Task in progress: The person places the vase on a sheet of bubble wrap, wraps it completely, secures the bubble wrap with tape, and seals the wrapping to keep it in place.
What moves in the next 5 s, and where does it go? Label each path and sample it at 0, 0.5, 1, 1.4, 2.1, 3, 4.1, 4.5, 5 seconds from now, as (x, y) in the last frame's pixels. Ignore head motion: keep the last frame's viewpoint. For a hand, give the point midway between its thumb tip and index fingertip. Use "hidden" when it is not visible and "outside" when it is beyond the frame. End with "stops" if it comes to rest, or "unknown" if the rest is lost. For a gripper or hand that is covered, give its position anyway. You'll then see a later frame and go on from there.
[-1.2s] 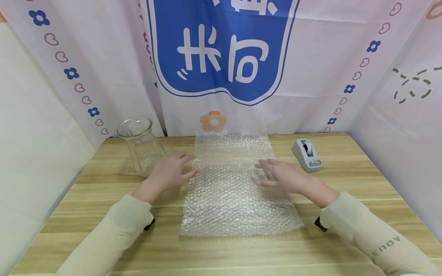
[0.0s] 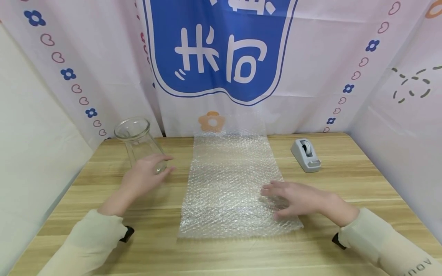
clear glass vase: (140, 148) (140, 148) (140, 148) (140, 148) (140, 148) (143, 149) (143, 148) (146, 150) (155, 152)
left hand: (168, 162) (152, 157) (137, 152) (124, 147) (120, 138) (131, 128) (128, 128) (132, 130) (141, 133)
right hand: (261, 204) (262, 213) (264, 215) stops

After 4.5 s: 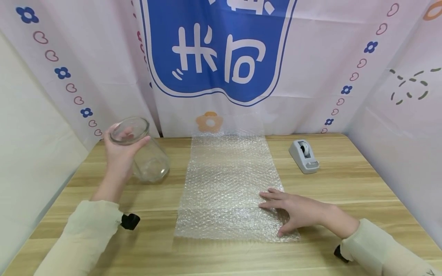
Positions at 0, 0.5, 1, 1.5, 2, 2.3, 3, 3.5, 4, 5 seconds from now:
clear glass vase: (142, 151) (151, 153) (164, 159) (178, 163) (191, 168) (201, 173) (220, 177) (226, 179) (238, 182) (241, 196)
left hand: (128, 130) (137, 133) (147, 139) (161, 143) (176, 146) (186, 149) (203, 155) (205, 156) (205, 168) (203, 191)

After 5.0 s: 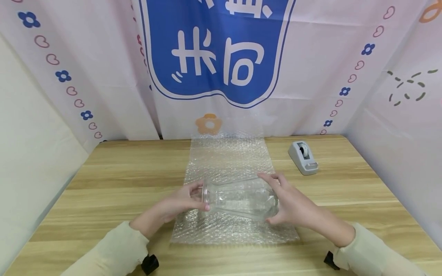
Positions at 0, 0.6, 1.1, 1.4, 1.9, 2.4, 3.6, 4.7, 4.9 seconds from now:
left hand: (202, 193) (202, 194) (204, 187) (214, 182) (232, 198) (232, 197) (223, 199) stops
right hand: (256, 195) (257, 194) (255, 194) (254, 194) (250, 201) (253, 217) (244, 195) (245, 197) (246, 199)

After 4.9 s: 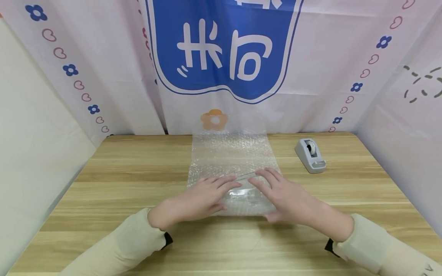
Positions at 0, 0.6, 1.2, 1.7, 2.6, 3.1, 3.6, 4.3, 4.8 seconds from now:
clear glass vase: (242, 193) (242, 197) (241, 195) (241, 189) (240, 183) stops
left hand: (228, 196) (228, 198) (228, 192) (229, 185) (226, 179) (229, 171) (232, 170) stops
right hand: (250, 196) (251, 199) (250, 194) (250, 186) (248, 178) (247, 172) (247, 172) (247, 170) (245, 177)

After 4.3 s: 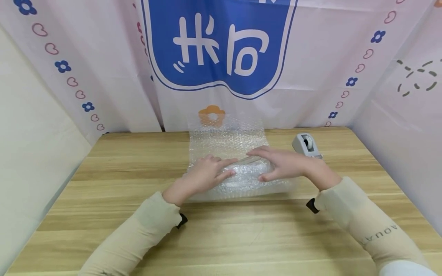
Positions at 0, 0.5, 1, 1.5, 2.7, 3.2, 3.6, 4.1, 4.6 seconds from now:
left hand: (231, 166) (231, 165) (231, 165) (230, 168) (231, 171) (233, 176) (231, 178) (228, 179) (227, 176)
right hand: (246, 166) (243, 173) (243, 172) (244, 176) (245, 171) (247, 165) (246, 166) (244, 166) (242, 164)

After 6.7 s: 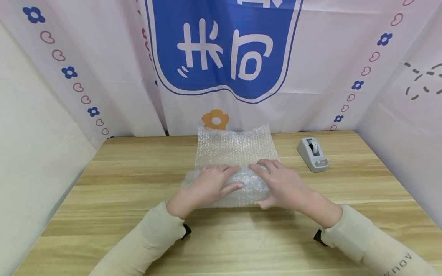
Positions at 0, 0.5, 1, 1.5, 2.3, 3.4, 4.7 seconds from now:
clear glass vase: (240, 186) (239, 189) (239, 186) (239, 182) (238, 178) (238, 179) (240, 173)
left hand: (236, 177) (235, 178) (235, 174) (232, 170) (232, 167) (232, 165) (225, 162)
right hand: (246, 184) (246, 185) (245, 180) (245, 176) (243, 172) (248, 179) (253, 172)

